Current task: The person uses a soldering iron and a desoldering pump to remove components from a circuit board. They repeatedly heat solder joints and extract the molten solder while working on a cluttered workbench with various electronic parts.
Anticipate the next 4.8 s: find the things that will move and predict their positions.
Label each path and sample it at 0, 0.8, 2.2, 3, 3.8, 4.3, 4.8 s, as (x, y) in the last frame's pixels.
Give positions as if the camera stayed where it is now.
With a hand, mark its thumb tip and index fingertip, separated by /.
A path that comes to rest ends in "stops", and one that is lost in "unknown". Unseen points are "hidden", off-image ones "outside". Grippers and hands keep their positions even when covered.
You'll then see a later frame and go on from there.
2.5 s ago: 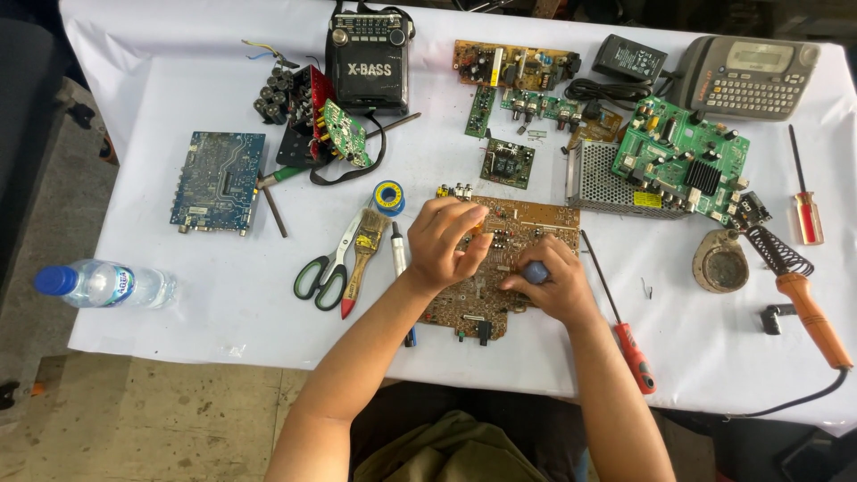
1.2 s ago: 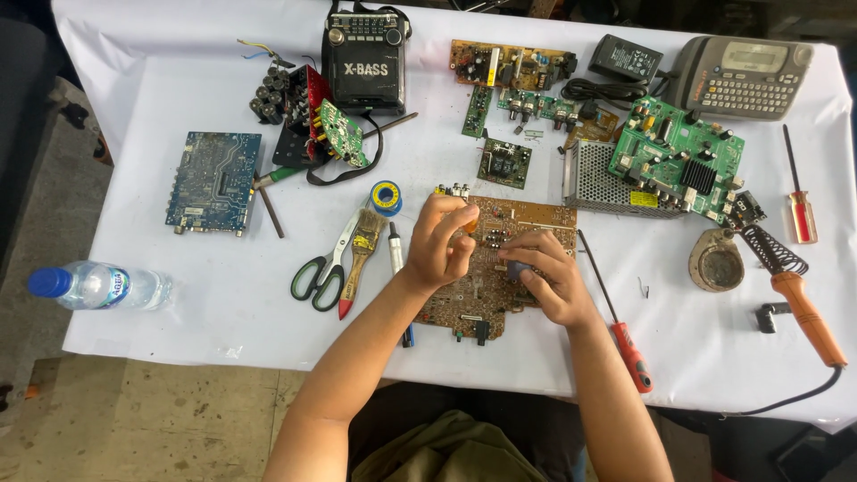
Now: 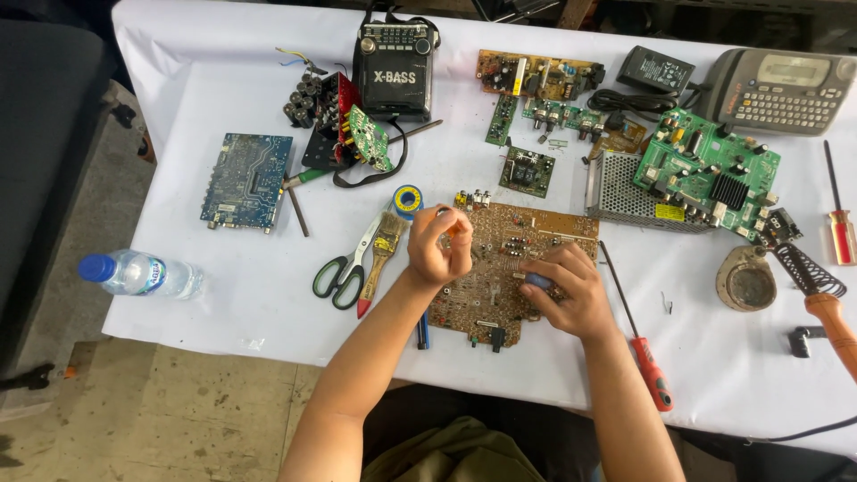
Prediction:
orange-handled screwdriver: (453, 233) (500, 260) (485, 252) (472, 242) (459, 231) (462, 239) (473, 232)
blue-handled screwdriver: (537, 280) (548, 282) (541, 275) (556, 268) (553, 280) (546, 274) (545, 273)
left hand: (466, 232)/(459, 219) (497, 266)/(512, 249) (506, 251)/(504, 228) (476, 245)/(489, 222) (464, 236)/(466, 212) (471, 241)/(478, 215) (471, 233)/(489, 214)
right hand: (523, 286)/(522, 267) (525, 277)/(529, 272) (530, 280)/(522, 257) (553, 265)/(547, 252) (528, 271)/(522, 263) (550, 273)/(527, 256) (551, 271)/(531, 257)

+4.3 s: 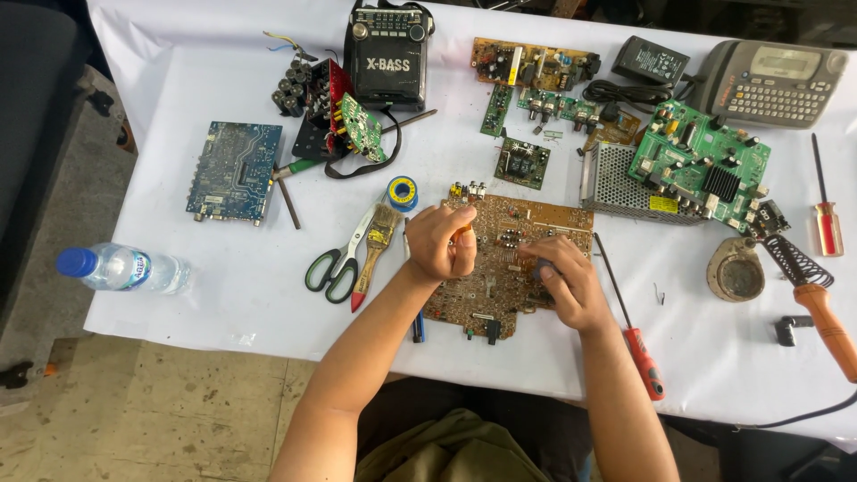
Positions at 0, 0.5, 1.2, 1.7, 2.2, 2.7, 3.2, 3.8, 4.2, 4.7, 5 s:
orange-handled screwdriver: (458, 233) (469, 227) (472, 243) (472, 249) (489, 241) (482, 245) (475, 248) (483, 237) (477, 245) stops
blue-handled screwdriver: (542, 268) (541, 268) (535, 271) (546, 271) (540, 268) (549, 268) (541, 270) (549, 272) (545, 272) (555, 276) (567, 278)
left hand: (467, 235)/(474, 208) (467, 227)/(485, 208) (489, 238)/(492, 221) (493, 247)/(485, 230) (488, 243)/(502, 224) (498, 247)/(501, 233) (498, 244)/(493, 227) (480, 242)/(496, 221) (489, 260)/(496, 222) (489, 247)/(495, 228) (500, 237)/(497, 228)
right hand: (546, 267)/(523, 250) (547, 265)/(527, 251) (533, 274)/(519, 256) (533, 274)/(541, 257) (543, 265)/(525, 252) (523, 266)/(530, 259) (532, 278)/(527, 253) (527, 274)/(537, 264) (545, 274)/(528, 264) (524, 271)/(539, 266) (540, 267)/(549, 273)

